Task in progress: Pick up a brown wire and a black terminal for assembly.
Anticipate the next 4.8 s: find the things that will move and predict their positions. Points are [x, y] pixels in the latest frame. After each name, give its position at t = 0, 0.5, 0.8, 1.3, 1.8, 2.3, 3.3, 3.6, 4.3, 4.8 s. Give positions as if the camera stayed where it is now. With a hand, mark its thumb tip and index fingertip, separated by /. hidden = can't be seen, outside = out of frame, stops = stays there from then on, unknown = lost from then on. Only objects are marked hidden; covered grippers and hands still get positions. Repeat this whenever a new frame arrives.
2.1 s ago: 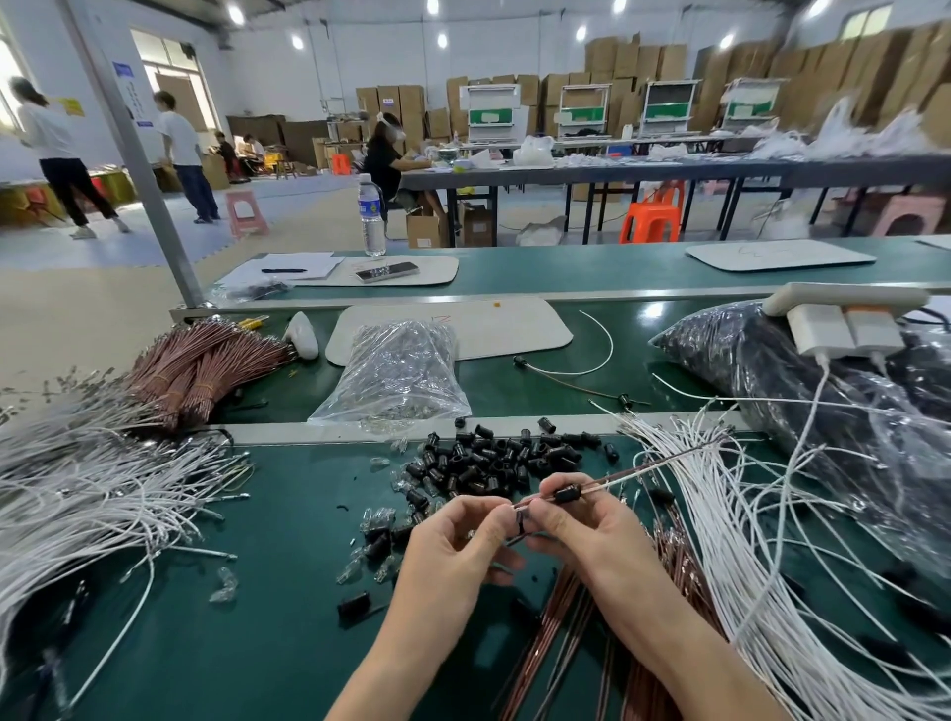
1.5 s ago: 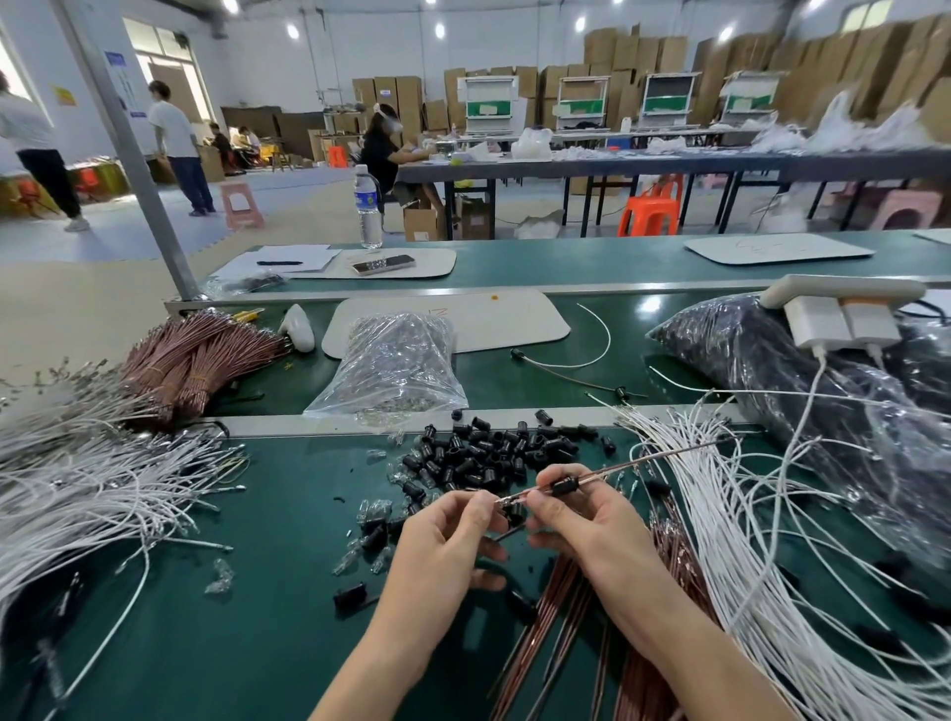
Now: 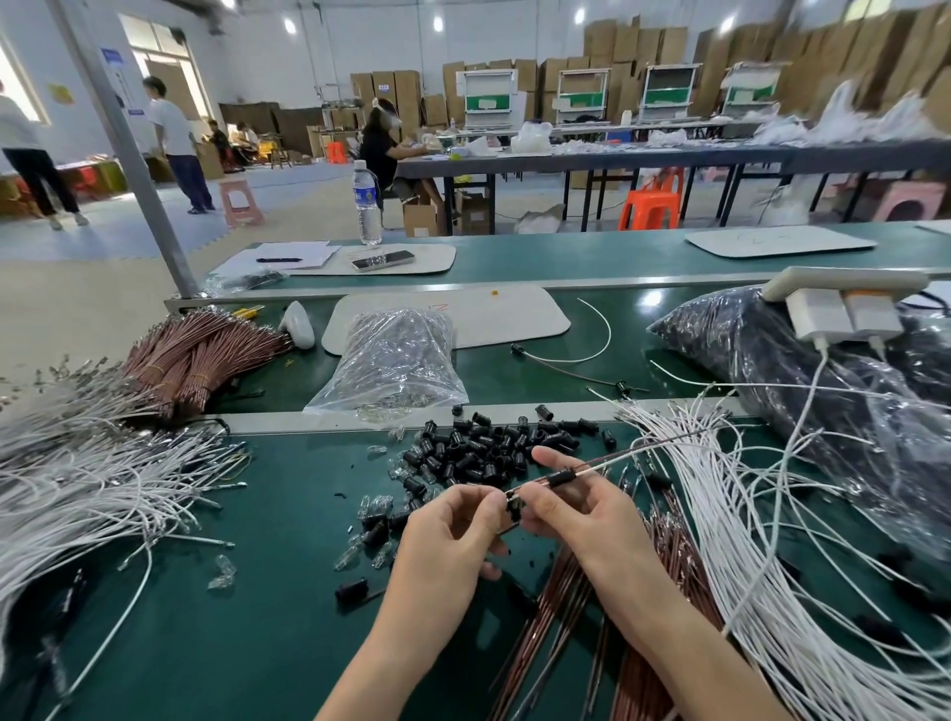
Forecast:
brown and white wire pair with black sleeve: [606, 459] [611, 460] [619, 454] [619, 458] [612, 461] [608, 464] [627, 462] [632, 460] [611, 469] [610, 470]
left hand: [500, 497]/[513, 504] [506, 502]/[513, 495] [470, 452]/[470, 438] [526, 482]/[536, 477] [521, 485]/[532, 490] [518, 482]/[531, 496] [460, 467]/[457, 443] [467, 505]/[473, 493] [508, 496]/[515, 481] [517, 495]/[515, 477]
right hand: [524, 489]/[528, 455] [518, 485]/[503, 489] [541, 471]/[523, 475] [540, 470]/[521, 473] [535, 470]/[511, 477] [529, 475]/[510, 483] [555, 463]/[540, 468] [559, 461]/[546, 468] [536, 472]/[522, 477] [534, 472]/[522, 482]

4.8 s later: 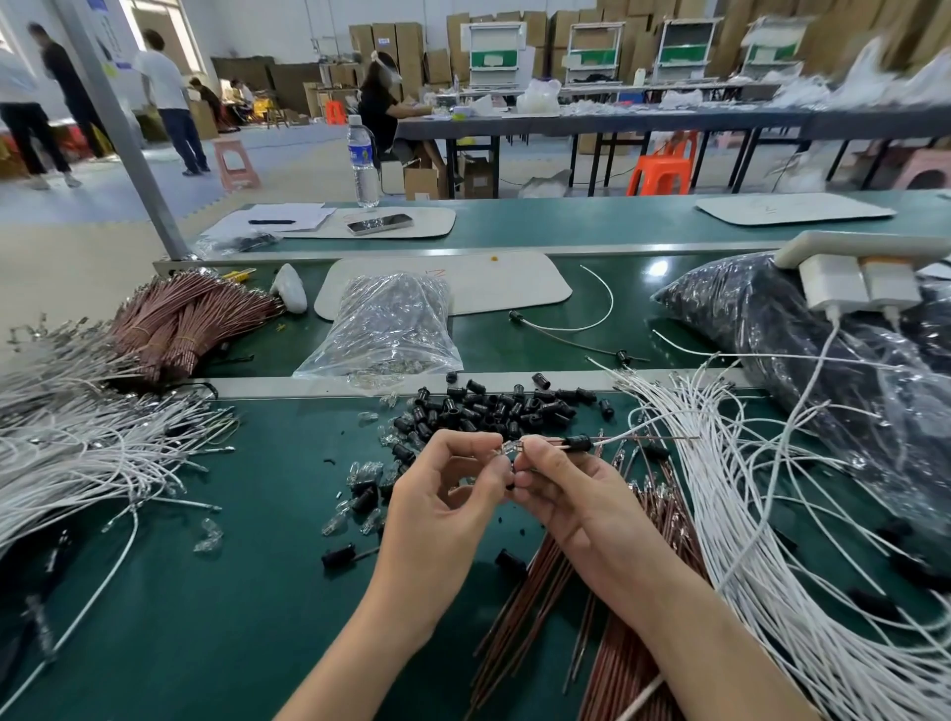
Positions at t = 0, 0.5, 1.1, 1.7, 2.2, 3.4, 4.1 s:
brown and white wire pair with black sleeve: [606, 440] [602, 443] [603, 442] [605, 444] [608, 443] [603, 450] [575, 425]
small clear plastic insert: [508, 450] [501, 448] [506, 451] [506, 452] [507, 456] [507, 459] [478, 448]
left hand: [508, 464]/[506, 446] [497, 457]/[496, 443] [500, 461]/[504, 446] [497, 459]/[503, 444] [495, 466]/[504, 444] [505, 476]/[516, 448] [483, 461]/[483, 445]
right hand: [526, 441]/[514, 450] [523, 448]/[507, 457] [525, 447]/[511, 456] [527, 447]/[512, 457] [526, 449]/[513, 459] [517, 452]/[501, 467] [555, 432]/[527, 424]

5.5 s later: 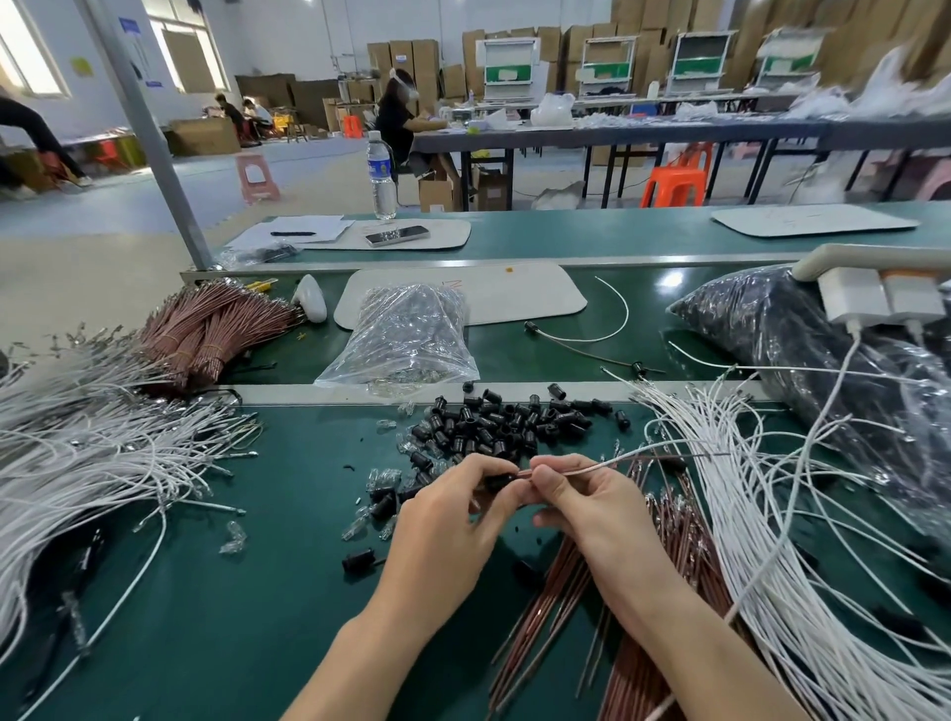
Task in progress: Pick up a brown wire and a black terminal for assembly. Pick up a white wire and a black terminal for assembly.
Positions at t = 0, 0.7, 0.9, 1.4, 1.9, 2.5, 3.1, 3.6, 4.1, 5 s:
brown and white wire pair with black sleeve: [591, 467] [579, 473] [579, 476] [501, 403] [567, 354] [552, 347] stops
brown wire: hidden hidden hidden hidden hidden hidden [514, 530] [455, 438] [449, 437] [459, 438]
left hand: [527, 486]/[521, 472] [497, 461]/[480, 485] [495, 468]/[478, 494] [386, 394]/[407, 415] [493, 294]/[480, 312] [583, 513]/[573, 518] [511, 416]/[510, 426] [394, 428]/[408, 428] [385, 425]/[396, 425] [408, 426]/[420, 430]
right hand: [534, 468]/[526, 466] [532, 468]/[520, 468] [532, 469]/[519, 470] [612, 400]/[590, 386] [625, 337]/[627, 357] [657, 403]/[646, 380] [640, 419]/[628, 416] [578, 465]/[553, 436] [576, 463]/[562, 434] [561, 475]/[560, 437]

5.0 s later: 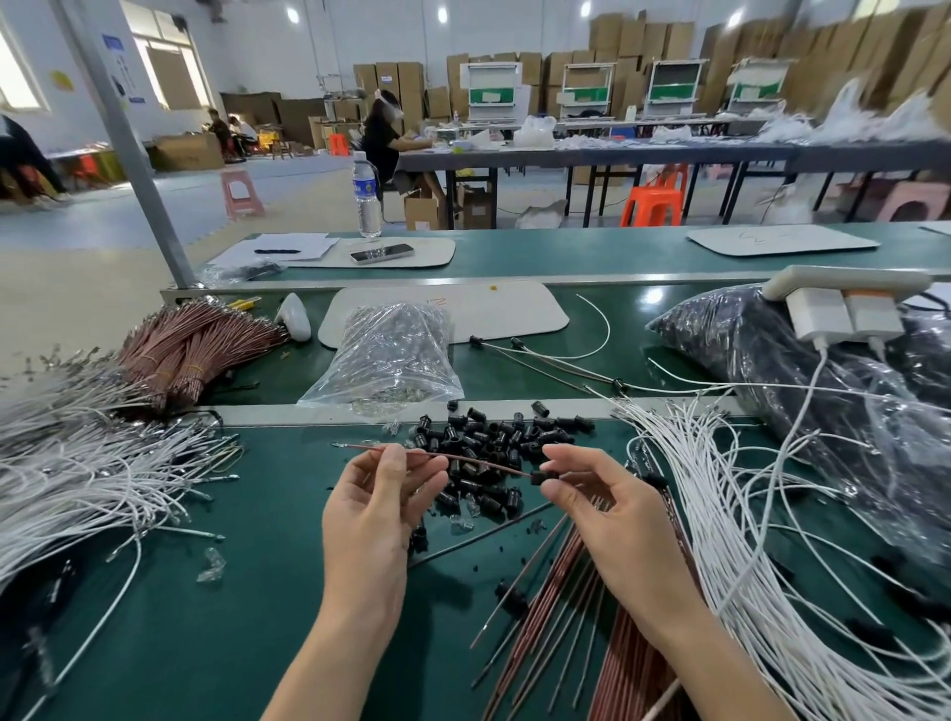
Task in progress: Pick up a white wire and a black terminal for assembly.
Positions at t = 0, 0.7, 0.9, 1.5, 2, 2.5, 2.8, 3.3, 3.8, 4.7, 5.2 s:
brown wire: [443, 456] [490, 478] [510, 491] [664, 412] [750, 395] [751, 398] [742, 399] [690, 411] [588, 464] [588, 487] [587, 491]
black terminal sleeve: [544, 477] [538, 486] [528, 491] [676, 418] [772, 413] [770, 414] [761, 414] [708, 419] [597, 468] [571, 481] [564, 486]
white wire: hidden hidden hidden hidden hidden hidden [624, 420] [469, 446] [407, 520] [369, 515] [367, 517]
left hand: [391, 445]/[404, 449] [441, 458]/[450, 465] [485, 483]/[490, 485] [579, 528]/[579, 540] [689, 498]/[672, 510] [647, 465]/[626, 486] [609, 451]/[607, 482] [398, 385]/[414, 399] [474, 556]/[478, 529] [451, 504]/[453, 498] [445, 504]/[446, 495]
right hand: [543, 492]/[542, 454] [540, 498]/[531, 449] [534, 507]/[520, 462] [670, 434]/[676, 408] [764, 424]/[780, 407] [764, 423]/[780, 403] [756, 422]/[772, 404] [701, 425]/[712, 401] [591, 475]/[578, 445] [570, 502]/[566, 444] [565, 501]/[558, 444]

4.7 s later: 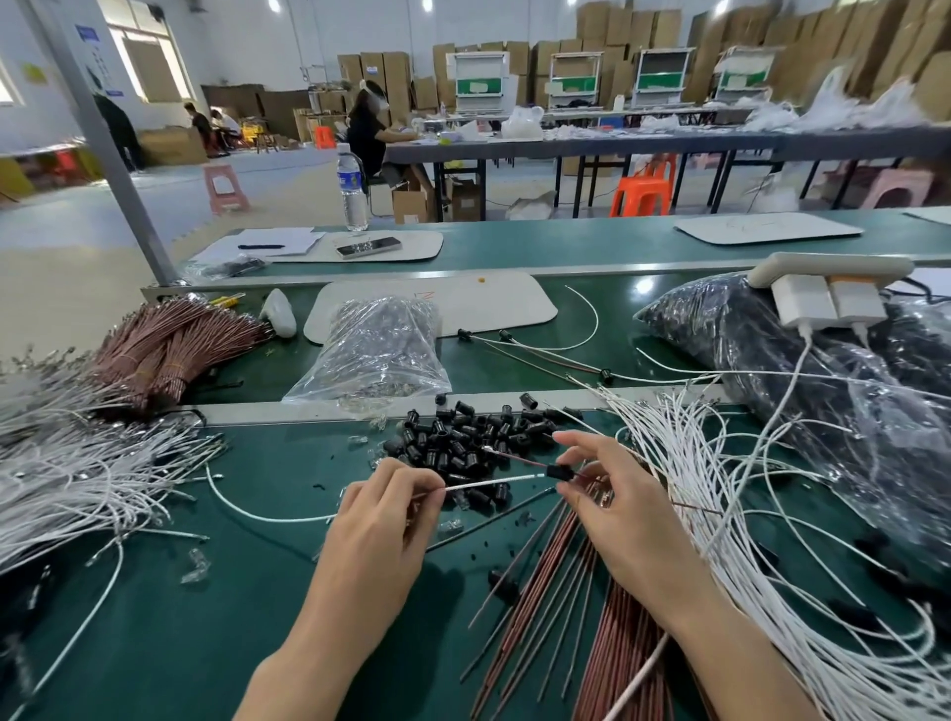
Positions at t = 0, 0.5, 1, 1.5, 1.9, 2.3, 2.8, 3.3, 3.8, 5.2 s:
brown wire: [576, 477] [575, 481] [579, 486] [576, 487] [571, 490] [570, 491] [572, 491] [573, 495] hidden [513, 469]
black terminal sleeve: [560, 471] [553, 477] [548, 483] [544, 484] [543, 489] [539, 491] [540, 488] [538, 492] [514, 505] [424, 473]
white wire: [357, 511] [354, 514] [367, 516] [366, 518] [363, 530] [358, 536] [360, 529] [361, 522] [347, 566] [446, 469]
left hand: [439, 498]/[442, 492] [433, 498]/[434, 489] [443, 501]/[446, 495] [453, 508]/[454, 500] [446, 499]/[452, 506] [440, 495]/[444, 507] [438, 496]/[440, 507] [438, 498]/[439, 499] [478, 535]/[474, 514] [418, 489]/[418, 458]
right hand: [560, 493]/[554, 435] [554, 492]/[546, 435] [549, 495]/[541, 440] [552, 494]/[526, 464] [548, 501]/[522, 482] [542, 506]/[523, 459] [545, 500]/[529, 458] [544, 502]/[523, 480] [519, 516]/[501, 487] [603, 444]/[600, 450]

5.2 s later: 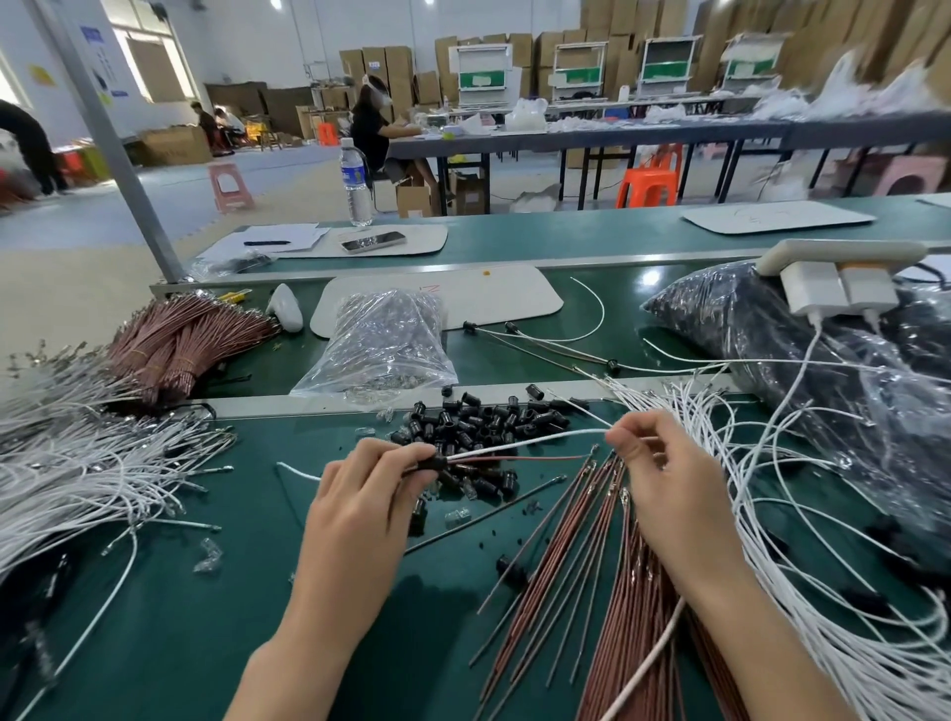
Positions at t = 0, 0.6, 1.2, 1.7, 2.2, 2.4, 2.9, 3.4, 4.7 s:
brown wire: [520, 458] [491, 413] [612, 423] [591, 433] [601, 458] [618, 459] [623, 460] [624, 468] [619, 450]
black terminal sleeve: [431, 462] [407, 444] [566, 438] [530, 465] [533, 480] [550, 470] stops
white wire: [453, 458] [491, 410] [612, 420] [591, 428] [605, 452] [625, 455] [630, 456] [628, 463] [604, 431]
left hand: [426, 478]/[425, 448] [405, 462]/[408, 434] [473, 493]/[478, 484] [475, 498]/[485, 493] [494, 503]/[503, 507] [497, 503]/[509, 494] [495, 503]/[505, 499] [489, 502]/[506, 497] [484, 494]/[487, 520]
right hand: [610, 432]/[607, 438] [660, 406]/[623, 423] [605, 421]/[580, 413] [561, 439]/[544, 429] [496, 499]/[492, 470] [511, 484]/[511, 463] [511, 479]/[513, 458] [515, 475]/[510, 449] [504, 492]/[521, 427]

